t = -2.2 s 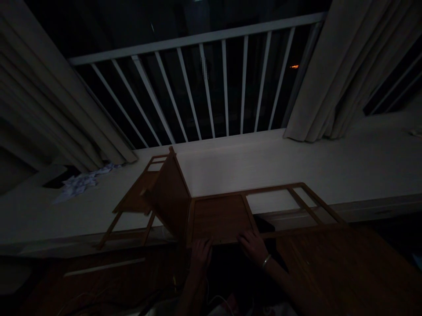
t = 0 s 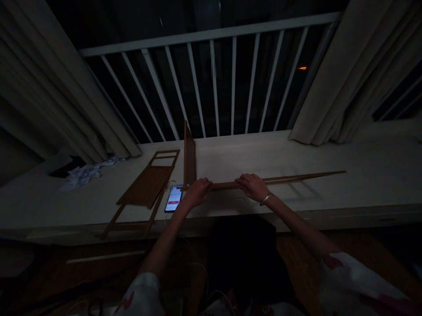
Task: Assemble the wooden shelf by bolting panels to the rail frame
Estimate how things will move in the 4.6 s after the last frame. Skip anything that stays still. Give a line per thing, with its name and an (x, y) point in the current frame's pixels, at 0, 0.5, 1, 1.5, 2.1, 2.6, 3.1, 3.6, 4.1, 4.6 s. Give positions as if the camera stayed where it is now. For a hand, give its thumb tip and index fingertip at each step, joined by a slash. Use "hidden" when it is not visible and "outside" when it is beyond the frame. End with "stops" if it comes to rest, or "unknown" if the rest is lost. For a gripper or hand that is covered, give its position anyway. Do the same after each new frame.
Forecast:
loose wooden shelf panel: (224, 186) (221, 178) (221, 177) (220, 175) (220, 174) (220, 174) (220, 174) (222, 181) (225, 202) (226, 209)
wooden rail frame with attached end panel: (254, 183) (249, 175) (248, 174) (248, 172) stops
left hand: (207, 190)/(213, 186) (209, 175)/(211, 172) (210, 171)/(210, 168) (209, 167)/(210, 164) (209, 167)/(210, 163) (208, 167)/(211, 163) (206, 170)/(212, 163) (206, 184)/(212, 178) (210, 223)/(217, 215) (209, 235)/(217, 227)
right hand: (241, 187)/(236, 182) (235, 172)/(234, 168) (234, 168)/(233, 164) (233, 165)/(232, 160) (233, 164)/(231, 159) (234, 164)/(230, 156) (238, 168)/(228, 158) (238, 180)/(231, 174) (248, 217)/(239, 212) (246, 232)/(237, 226)

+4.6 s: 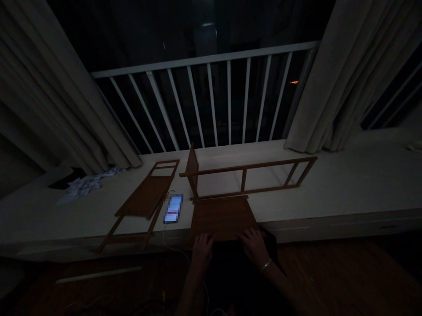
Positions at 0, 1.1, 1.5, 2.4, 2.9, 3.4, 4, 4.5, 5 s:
loose wooden shelf panel: (224, 218) (224, 219) (224, 221) (205, 224) (236, 248) (241, 244) stops
left hand: (208, 246)/(216, 237) (213, 240)/(227, 228) (208, 240)/(223, 230) (187, 248)/(182, 232) (212, 244)/(215, 241) (215, 234)/(224, 240) stops
right hand: (245, 242)/(236, 235) (243, 242)/(236, 233) (249, 270)/(244, 254) (256, 217)/(245, 212) (263, 235)/(253, 236) (265, 233)/(256, 236) (263, 233)/(255, 240) stops

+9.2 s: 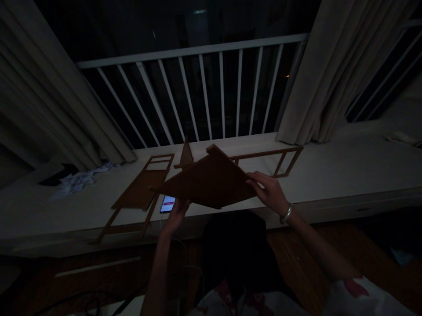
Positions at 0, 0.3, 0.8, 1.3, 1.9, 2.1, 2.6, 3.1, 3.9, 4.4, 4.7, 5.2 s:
loose wooden shelf panel: (210, 182) (219, 190) (237, 208) (242, 213) (242, 213) (242, 213) (242, 212) (241, 210) stops
left hand: (190, 201)/(185, 190) (192, 204)/(192, 194) (202, 218)/(206, 209) (206, 223)/(212, 214) (207, 220)/(212, 215) (206, 220)/(212, 214) (206, 222)/(210, 218) (205, 222)/(208, 223) (205, 221)/(209, 219) stops
right hand: (249, 183)/(244, 177) (254, 192)/(252, 187) (264, 212)/(262, 212) (269, 220)/(268, 218) (269, 219)/(267, 218) (268, 218)/(267, 218) (268, 218)/(267, 216) (284, 219)/(281, 226) (277, 216)/(273, 220) (271, 221)/(270, 223) (265, 223)/(264, 223) (262, 231)/(257, 223)

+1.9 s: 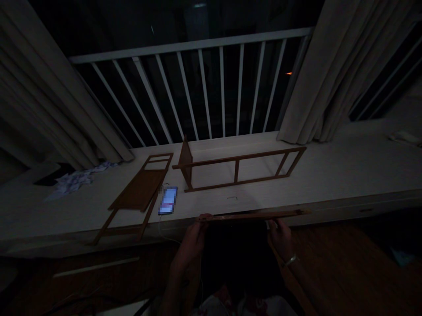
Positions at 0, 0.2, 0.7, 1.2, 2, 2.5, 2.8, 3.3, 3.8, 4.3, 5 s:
left hand: (206, 226)/(212, 219) (205, 226)/(211, 219) (205, 227)/(210, 222) (204, 227)/(207, 228) (204, 226)/(208, 223) (204, 225)/(206, 225) (205, 224)/(208, 222) (206, 224)/(207, 223) (205, 223)/(208, 222) (205, 224)/(208, 222) (206, 223)/(201, 217)
right hand: (271, 223)/(269, 222) (270, 222)/(268, 222) (270, 223)/(268, 219) (286, 223)/(284, 230) (280, 221)/(275, 224) (274, 227)/(272, 228) (268, 229)/(267, 229) (264, 238)/(259, 230) (278, 231)/(263, 228) (281, 214)/(270, 225) (277, 214)/(261, 224)

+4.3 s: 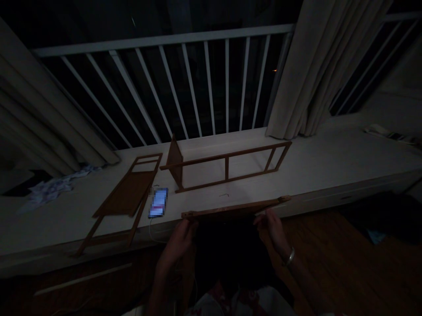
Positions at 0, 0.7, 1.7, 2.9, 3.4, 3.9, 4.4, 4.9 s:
loose wooden shelf panel: (229, 212) (228, 212) (230, 213) (231, 234) (225, 225) (220, 196) (216, 191) (217, 189)
left hand: (195, 224)/(198, 222) (195, 224)/(191, 218) (192, 222)/(195, 223) (194, 220)/(196, 215) (194, 224)/(190, 214) (189, 208)/(186, 205) (190, 202)/(189, 200) (192, 199)/(190, 198)
right hand: (268, 208)/(259, 219) (265, 209)/(250, 219) (264, 210)/(251, 219) (271, 209)/(257, 206) (257, 219)/(263, 199) (251, 200)/(250, 189) (243, 192)/(241, 187) (242, 189)/(241, 185)

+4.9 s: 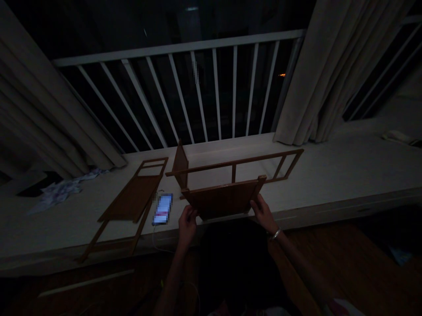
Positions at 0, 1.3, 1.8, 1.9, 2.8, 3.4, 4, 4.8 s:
loose wooden shelf panel: (224, 199) (228, 209) (228, 211) (228, 211) (229, 211) (229, 211) (225, 199) (224, 196)
left hand: (198, 210)/(196, 208) (197, 219)/(198, 220) (197, 220)/(198, 222) (197, 220)/(198, 221) (197, 220)/(197, 220) (197, 219)/(198, 222) (197, 210)/(196, 206) (196, 206)/(195, 202)
right hand: (252, 201)/(250, 196) (255, 211)/(253, 207) (255, 212)/(253, 208) (255, 212)/(253, 209) (255, 212)/(253, 209) (255, 211)/(253, 208) (251, 203)/(250, 197) (250, 199)/(248, 195)

